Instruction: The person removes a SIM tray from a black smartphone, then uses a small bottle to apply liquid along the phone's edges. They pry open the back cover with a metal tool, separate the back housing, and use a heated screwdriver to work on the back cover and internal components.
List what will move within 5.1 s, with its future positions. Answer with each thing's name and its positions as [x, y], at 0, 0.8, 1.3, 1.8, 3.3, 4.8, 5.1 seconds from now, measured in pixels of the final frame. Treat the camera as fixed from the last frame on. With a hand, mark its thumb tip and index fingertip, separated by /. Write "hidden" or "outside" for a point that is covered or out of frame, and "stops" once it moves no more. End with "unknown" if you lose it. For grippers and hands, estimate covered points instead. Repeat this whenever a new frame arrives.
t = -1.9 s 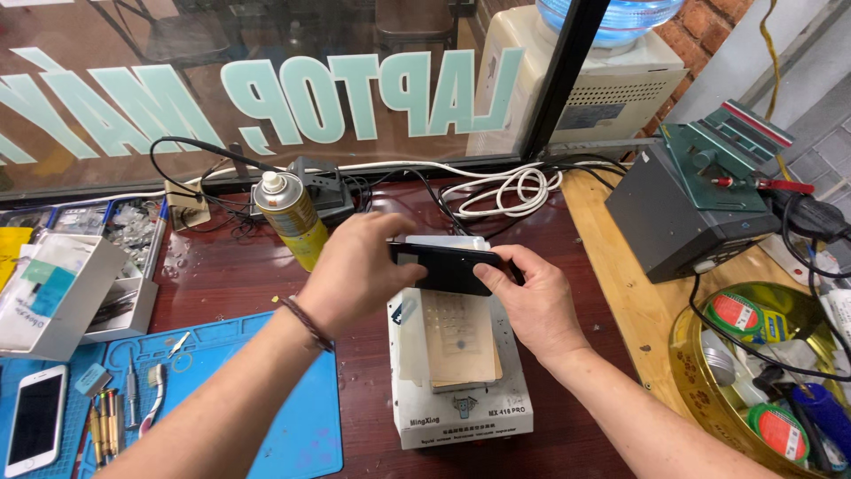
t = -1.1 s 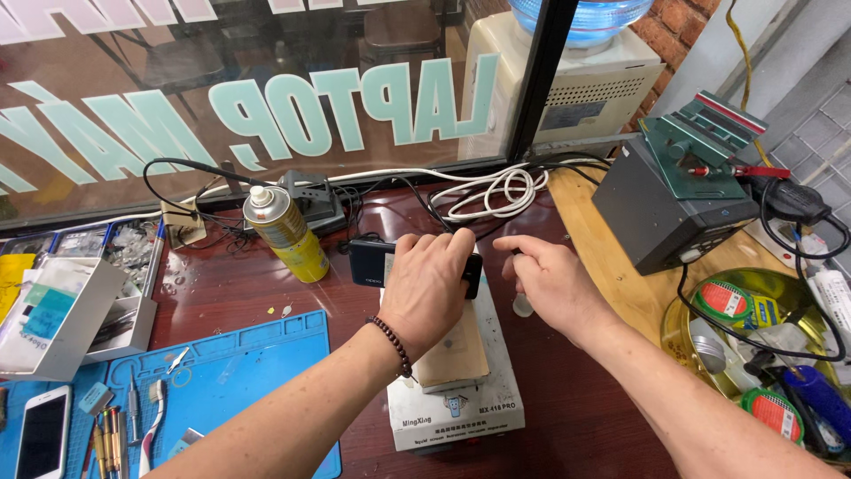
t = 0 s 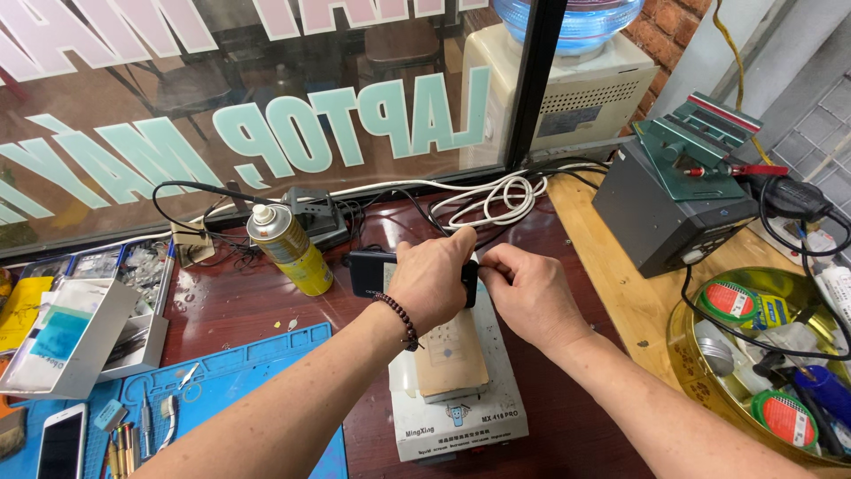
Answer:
thin black metal pry tool: [487, 262] [483, 266] [486, 260] [492, 266] [474, 277] [471, 285] [469, 286]
left hand: [453, 283]/[462, 263] [459, 288]/[466, 263] [457, 289]/[462, 263] [453, 289]/[460, 261] [454, 310]/[454, 264] [450, 303]/[450, 272] [450, 300]/[448, 271]
right hand: [482, 271]/[481, 271] [478, 271]/[481, 273] [490, 271]/[487, 275] [485, 270]/[484, 262] [471, 282]/[474, 286] [468, 290]/[473, 297] [466, 291]/[468, 293]

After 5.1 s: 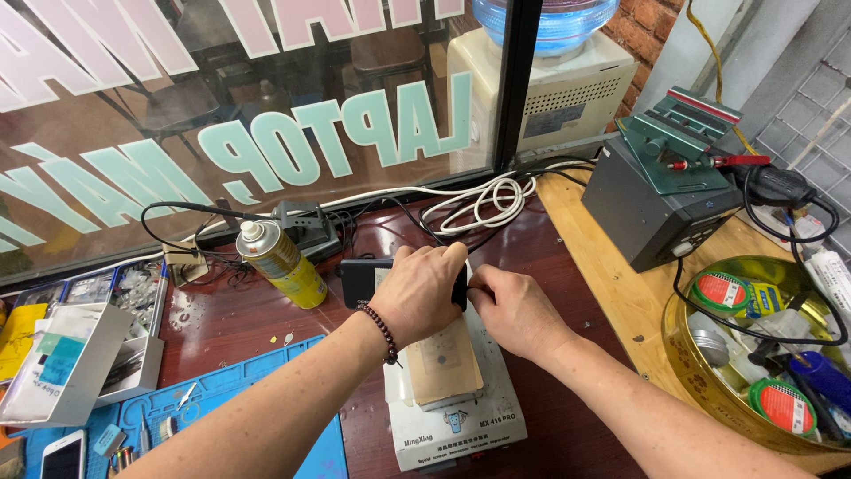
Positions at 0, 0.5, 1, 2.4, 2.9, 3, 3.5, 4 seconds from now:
thin black metal pry tool: [473, 287] [473, 284] [472, 286] [471, 279] [468, 284] [469, 284] [471, 273] [475, 263]
right hand: [471, 293]/[472, 295] [469, 291]/[472, 287] [469, 290]/[467, 293] [467, 285]/[467, 286] [466, 294]/[467, 297] [465, 295]/[467, 298] [471, 285]/[466, 271] [472, 275]/[466, 248]

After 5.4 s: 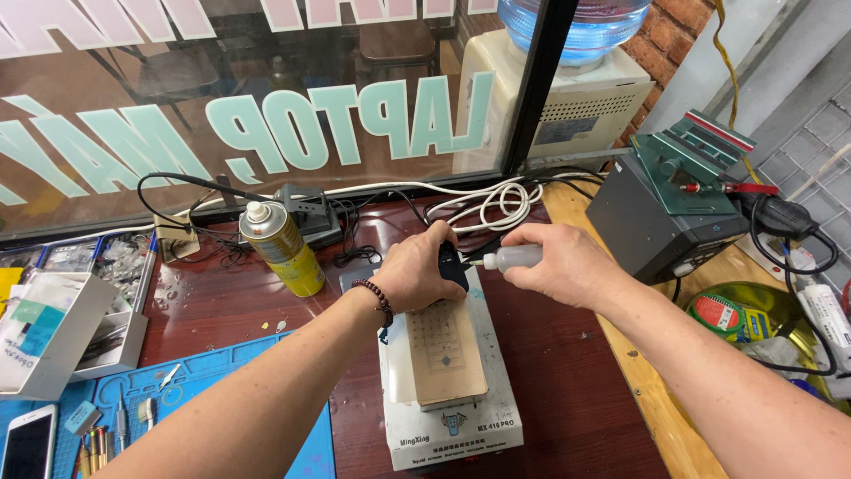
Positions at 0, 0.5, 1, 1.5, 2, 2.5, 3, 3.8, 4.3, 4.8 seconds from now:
black smartphone: [415, 270] [415, 270] [414, 269] [389, 280] [379, 281] [379, 276] [375, 273] [400, 275] [387, 269] [380, 271]
thin black metal pry tool: [484, 247] [484, 248] [484, 247] [481, 257] [475, 256] [479, 250] [464, 259] [494, 266] [474, 263] [466, 268]
small translucent squeeze bottle: [515, 258] [512, 257] [512, 260] [528, 300] [512, 310] [508, 319] stops
left hand: [460, 297]/[451, 244] [461, 298]/[453, 245] [461, 298]/[453, 245] [459, 298]/[454, 249] [452, 298]/[447, 250] [453, 295]/[450, 246] [448, 289]/[446, 247] [472, 292]/[476, 255] [458, 290]/[459, 251] [451, 290]/[452, 250]
right hand: [511, 275]/[508, 248] [511, 277]/[506, 247] [510, 279]/[506, 246] [524, 306]/[532, 286] [508, 325]/[518, 295] [523, 247]/[520, 238] [464, 266]/[457, 258] [489, 274]/[490, 267] [473, 272]/[472, 265] [462, 277]/[461, 272]

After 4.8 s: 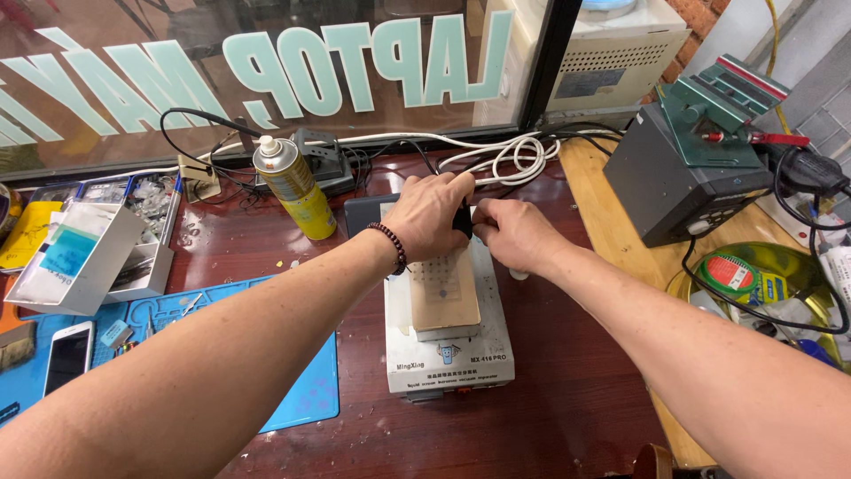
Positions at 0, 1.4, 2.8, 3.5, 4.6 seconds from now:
thin black metal pry tool: [480, 221] [495, 241] [492, 245] [485, 228] [483, 233]
right hand: [475, 229]/[475, 226] [536, 194]/[532, 178] [638, 140]/[621, 124] [486, 234]/[481, 222] [480, 232]/[480, 230]

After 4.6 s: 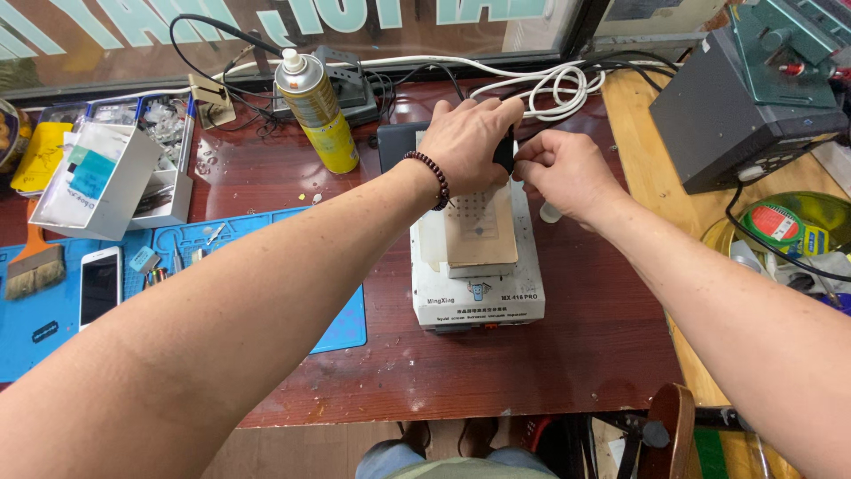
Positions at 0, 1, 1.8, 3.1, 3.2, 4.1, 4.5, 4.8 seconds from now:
black smartphone: [425, 146] [423, 148] [477, 159] [438, 210] [438, 211] [476, 158] [470, 169] [468, 173]
thin black metal pry tool: [519, 168] [508, 177] [506, 65] [498, 183] [498, 187] [513, 143] [512, 155] [520, 167]
left hand: [501, 182]/[508, 132] [494, 187]/[501, 139] [512, 120]/[455, 74] [490, 193]/[469, 152] [492, 192]/[471, 151] [490, 189]/[450, 153] [478, 230]/[447, 195] [468, 244]/[453, 187]
right hand: [516, 167]/[515, 164] [506, 179]/[508, 176] [510, 62]/[509, 59] [500, 180]/[500, 176] [501, 184]/[501, 181] [511, 144]/[512, 144] stops

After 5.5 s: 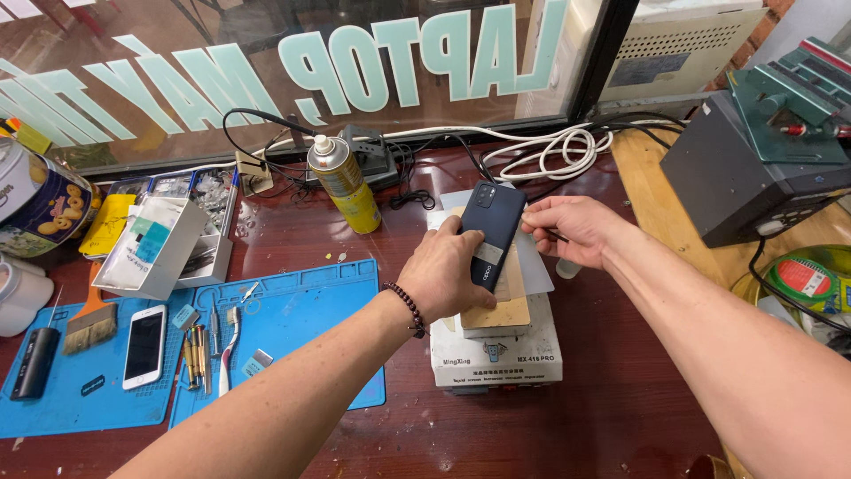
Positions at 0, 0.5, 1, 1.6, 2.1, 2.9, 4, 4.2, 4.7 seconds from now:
black smartphone: [487, 237] [487, 231] [488, 231] [491, 234] [470, 217] [469, 184] [483, 226] [483, 228] [482, 237]
thin black metal pry tool: [548, 232] [532, 222] [531, 233] [558, 302] hidden hidden hidden hidden hidden
left hand: [490, 309]/[478, 244] [508, 285]/[474, 240] [501, 279]/[472, 240] [504, 274]/[467, 212] [472, 226]/[466, 217] [445, 186]/[481, 163] [452, 191]/[491, 203] [455, 196]/[486, 201] [460, 232]/[483, 214]
right hand: [526, 215]/[526, 215] [527, 221]/[527, 202] [526, 218]/[527, 218] [562, 298]/[562, 300] [543, 267]/[541, 267] [449, 225]/[456, 132] [493, 248]/[482, 212] [491, 237]/[485, 223] [496, 226]/[505, 227]

